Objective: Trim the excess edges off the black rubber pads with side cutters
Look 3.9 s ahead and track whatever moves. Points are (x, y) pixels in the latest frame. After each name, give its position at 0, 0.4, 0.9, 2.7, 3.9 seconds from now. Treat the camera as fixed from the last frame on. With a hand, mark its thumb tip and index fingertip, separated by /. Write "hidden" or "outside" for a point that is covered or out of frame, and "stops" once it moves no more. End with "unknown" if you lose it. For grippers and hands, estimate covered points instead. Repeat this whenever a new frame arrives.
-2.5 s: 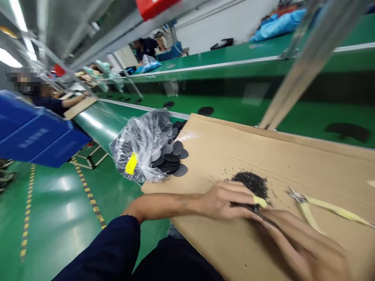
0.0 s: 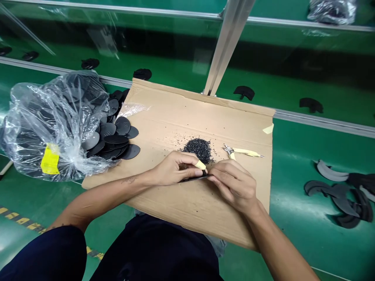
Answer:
stack of black rubber pads: (195, 176) (198, 162) (196, 161) (200, 165) (200, 169)
yellow-handled side cutters: (236, 153) (236, 153) (228, 166) hidden (225, 171)
left hand: (204, 170)/(205, 174) (201, 164)/(208, 159) (202, 165)/(207, 156) (199, 162)/(203, 162) (198, 168)/(206, 163)
right hand: (209, 174)/(205, 175) (226, 161)/(235, 141) (223, 167)/(220, 155) unknown

